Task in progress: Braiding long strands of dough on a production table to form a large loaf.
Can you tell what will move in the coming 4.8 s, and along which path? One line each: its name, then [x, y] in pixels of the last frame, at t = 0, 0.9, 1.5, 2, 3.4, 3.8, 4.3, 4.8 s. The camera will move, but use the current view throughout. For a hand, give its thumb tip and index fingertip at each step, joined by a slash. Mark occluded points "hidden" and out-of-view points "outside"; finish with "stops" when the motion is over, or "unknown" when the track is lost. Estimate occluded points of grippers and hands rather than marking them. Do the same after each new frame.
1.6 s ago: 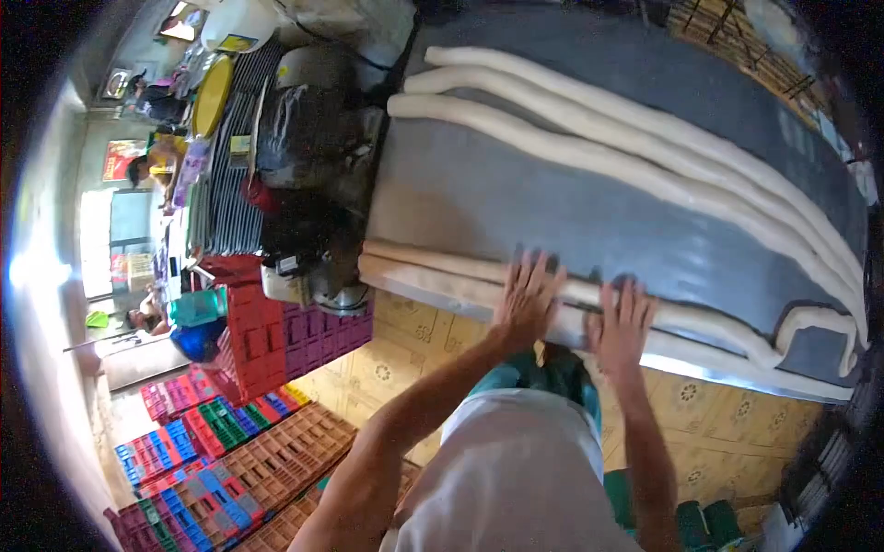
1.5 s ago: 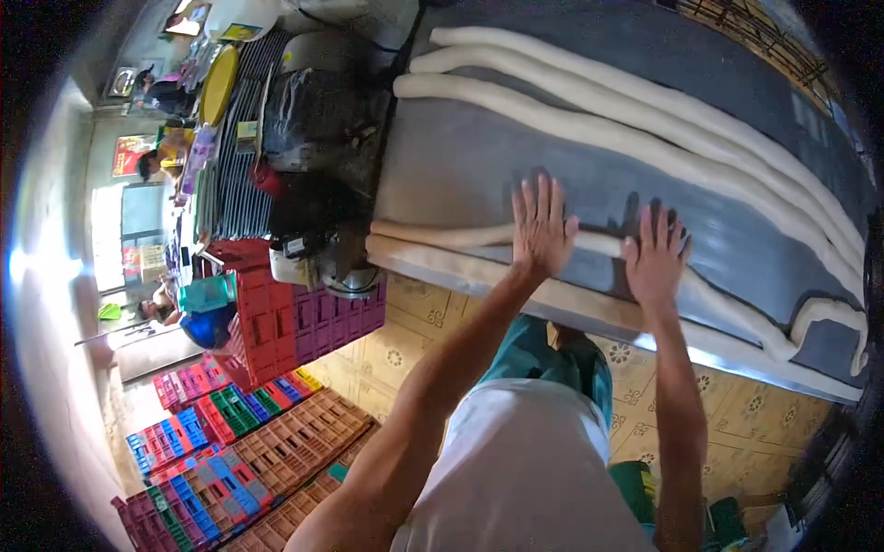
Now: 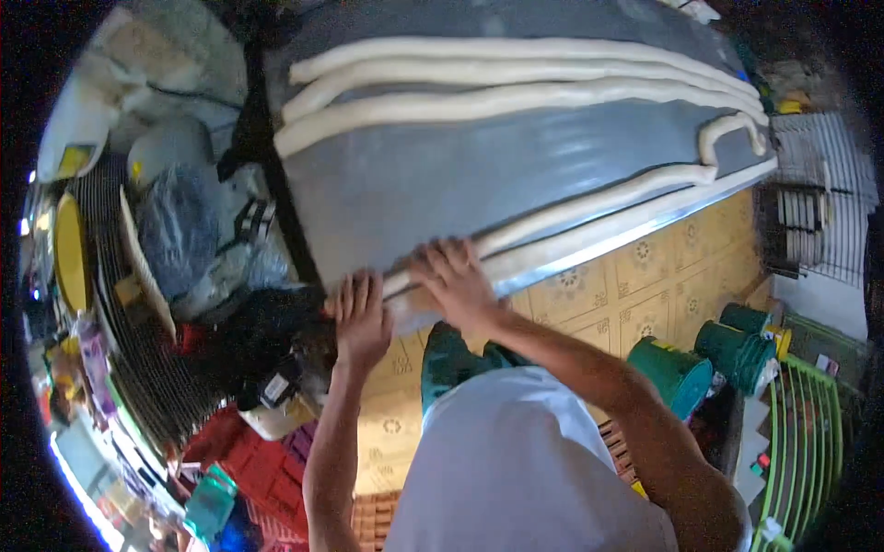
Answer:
long dough rope with a curled end: [532, 225] [532, 198] [558, 217] [588, 204] [634, 196] [639, 193] [660, 190] [624, 180]
left hand: [377, 295]/[365, 265] [522, 217]/[496, 192] [536, 240]/[518, 209] [484, 262]/[469, 243] [570, 230]/[560, 196] [532, 245]/[515, 212] [607, 225]/[599, 198] [619, 185]/[598, 162]
right hand: [424, 281]/[412, 250] [547, 202]/[543, 167] [563, 227]/[558, 194] [612, 215]/[607, 190] [589, 221]/[585, 183] [620, 232]/[608, 199] [704, 189]/[704, 170] [636, 183]/[633, 154]

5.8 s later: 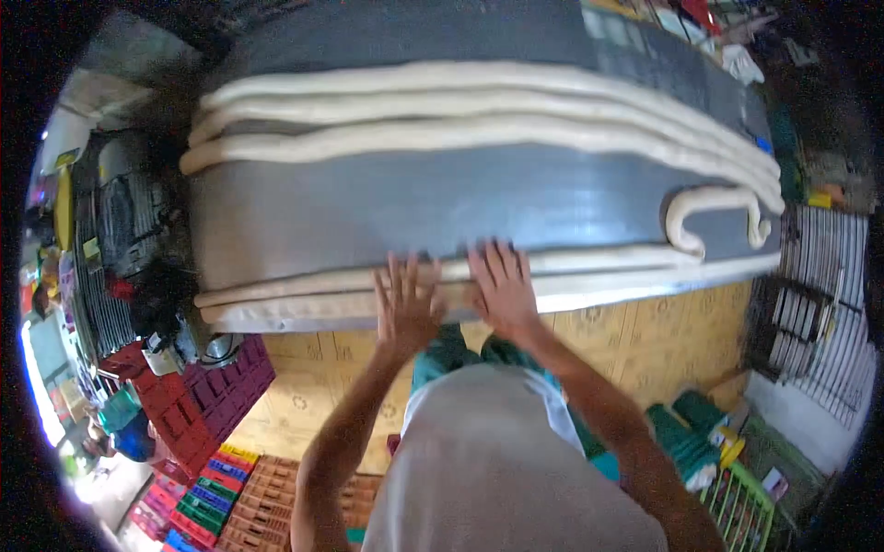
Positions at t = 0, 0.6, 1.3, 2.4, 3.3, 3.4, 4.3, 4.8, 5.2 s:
long dough rope with a curled end: [541, 262] [518, 247] [484, 268] [581, 242] [626, 259] [614, 258] [624, 258] [606, 240] [575, 235]
left hand: [443, 284]/[436, 247] [481, 264]/[471, 226] [464, 283]/[453, 245] [570, 262]/[551, 229] [507, 288]/[501, 250] [487, 281]/[477, 249] [579, 280]/[578, 258] [600, 253]/[588, 217] [560, 258]/[557, 222]
right hand: [468, 278]/[471, 234] [498, 262]/[496, 222] [507, 279]/[504, 243] [599, 244]/[595, 214] [590, 277]/[591, 242] [637, 260]/[651, 232] [650, 265]/[650, 245] [610, 255]/[617, 222] [583, 260]/[595, 220]

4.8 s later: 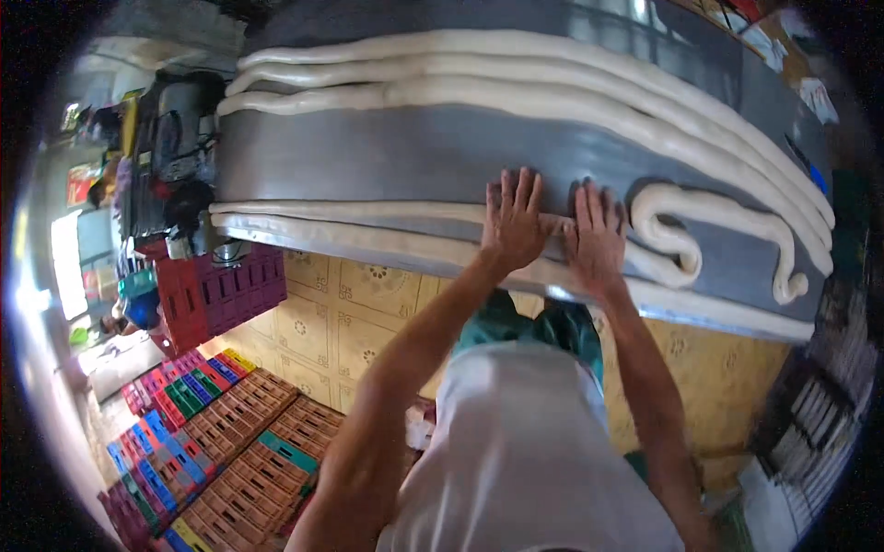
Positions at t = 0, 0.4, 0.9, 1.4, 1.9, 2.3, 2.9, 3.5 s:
long dough rope with a curled end: [555, 225] [517, 211] [575, 257] [620, 267] [678, 278] [646, 269] [634, 271] [607, 248]
left hand: [541, 238]/[533, 193] [498, 232]/[498, 193] [467, 251]/[471, 215] [610, 223]/[587, 194] [719, 295]/[726, 267] [569, 284]/[574, 255] [609, 289]/[613, 247] [590, 270]/[593, 228]
right hand: [562, 246]/[577, 209] [523, 241]/[540, 199] [540, 263]/[548, 228] [698, 226]/[706, 204] [770, 186]/[774, 156] [701, 305]/[706, 281] [645, 278]/[658, 246] [613, 264]/[634, 227]

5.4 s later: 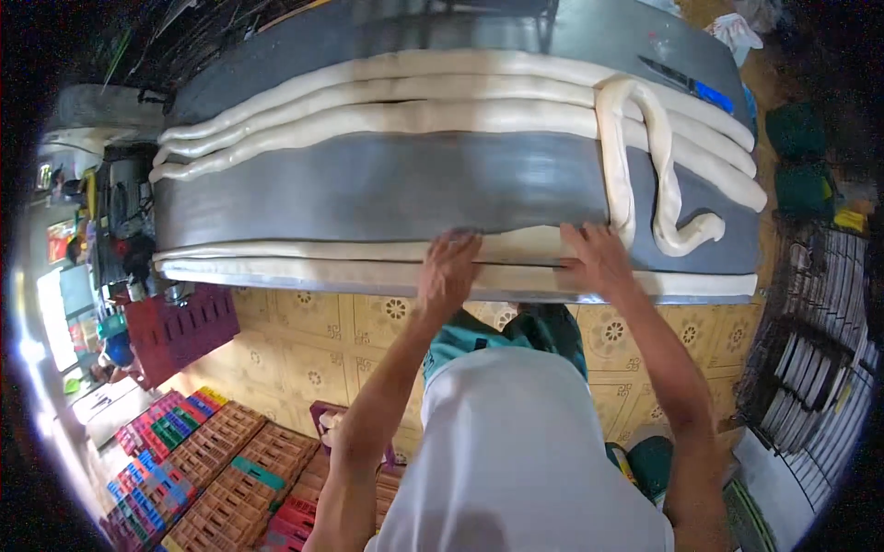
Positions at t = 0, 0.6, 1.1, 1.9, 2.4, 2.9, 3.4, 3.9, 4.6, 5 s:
long dough rope with a curled end: [518, 246] [516, 242] [481, 258] [564, 252] [588, 249] [598, 250] [606, 264] [577, 257] [517, 224] [522, 231]
left hand: [461, 271]/[464, 250] [502, 257]/[493, 217] [465, 273]/[464, 233] [522, 213]/[505, 182] [644, 206]/[627, 168] [551, 267]/[542, 232] [545, 287]/[539, 252] [557, 273]/[547, 231] [500, 245]/[492, 208] [496, 254]/[488, 216]
right hand: [576, 262]/[576, 227] [528, 246]/[539, 211] [498, 264]/[502, 230] [649, 254]/[666, 218] [798, 178]/[796, 158] [648, 266]/[654, 229] [723, 292]/[727, 268] [588, 262]/[599, 224] [529, 244]/[541, 207] [540, 253]/[552, 215]

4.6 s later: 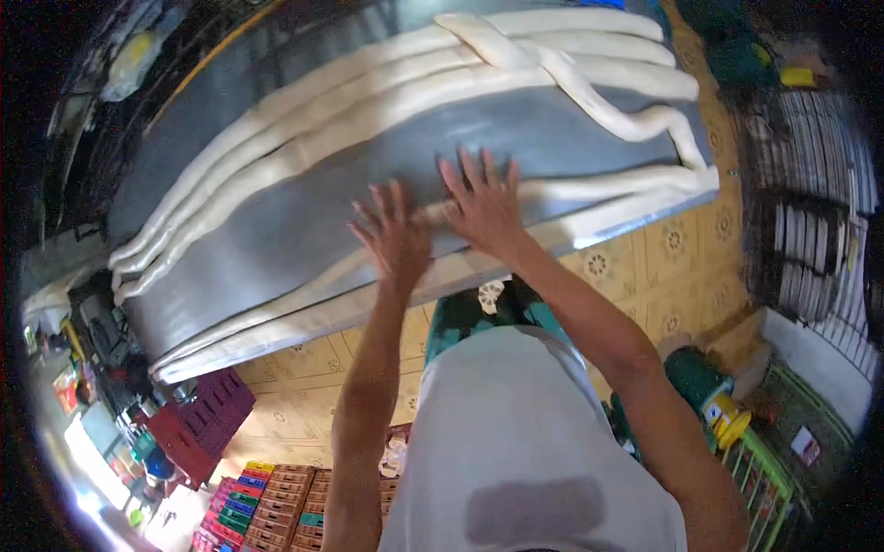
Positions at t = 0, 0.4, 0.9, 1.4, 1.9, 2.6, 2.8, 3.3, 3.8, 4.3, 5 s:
long dough rope with a curled end: [435, 214] [445, 218] [506, 189] [546, 209] [500, 229] [615, 186] [603, 190] [610, 192] [559, 192] [558, 187] [611, 184]
left hand: [429, 240]/[407, 207] [429, 249]/[406, 216] [508, 214]/[483, 181] [518, 242]/[496, 205] [465, 254]/[448, 216] [557, 220]/[551, 195] [546, 217]/[540, 190] [565, 212]/[548, 178] [543, 210]/[524, 172] [529, 220]/[508, 183] [599, 201]/[581, 167]
right hand: [454, 229]/[450, 188] [469, 233]/[466, 191] [522, 200]/[514, 162] [566, 206]/[558, 169] [539, 232]/[529, 197] [667, 138]/[662, 113] [644, 189]/[642, 165] [653, 194]/[648, 160] [578, 206]/[573, 169] [575, 208]/[575, 169] [618, 192]/[611, 160]

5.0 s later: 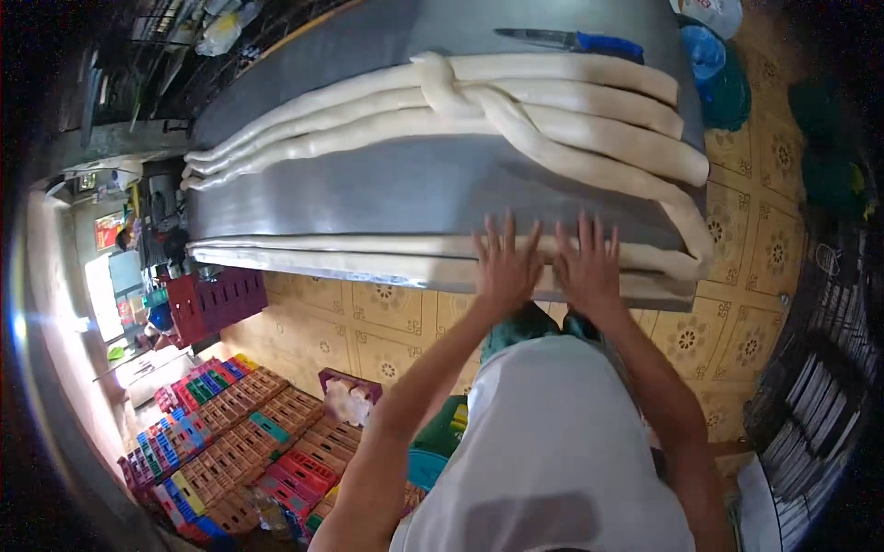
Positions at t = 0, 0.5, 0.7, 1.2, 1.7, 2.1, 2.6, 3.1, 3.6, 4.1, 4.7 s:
long dough rope with a curled end: [548, 247] [508, 225] [513, 258] [635, 255] [644, 253] [644, 253] [644, 253] [644, 253] [642, 254] [640, 245] [590, 259]
left hand: [540, 260]/[532, 221] [498, 247]/[492, 209] [480, 275]/[481, 240] [599, 266]/[602, 236] [653, 311]/[663, 280] [655, 301]/[668, 273] [668, 303]/[674, 275] [663, 327]/[674, 287] [605, 272]/[610, 247] [623, 260]/[616, 220] [575, 277]/[575, 239]
right hand: [563, 259]/[566, 224] [528, 251]/[537, 218] [555, 268]/[560, 233] [689, 230]/[703, 213] [670, 292]/[674, 273] [672, 292]/[677, 278] [682, 299]/[686, 271] [677, 309]/[687, 276] [682, 268]/[676, 242] [652, 255]/[658, 222] [606, 280]/[619, 242]

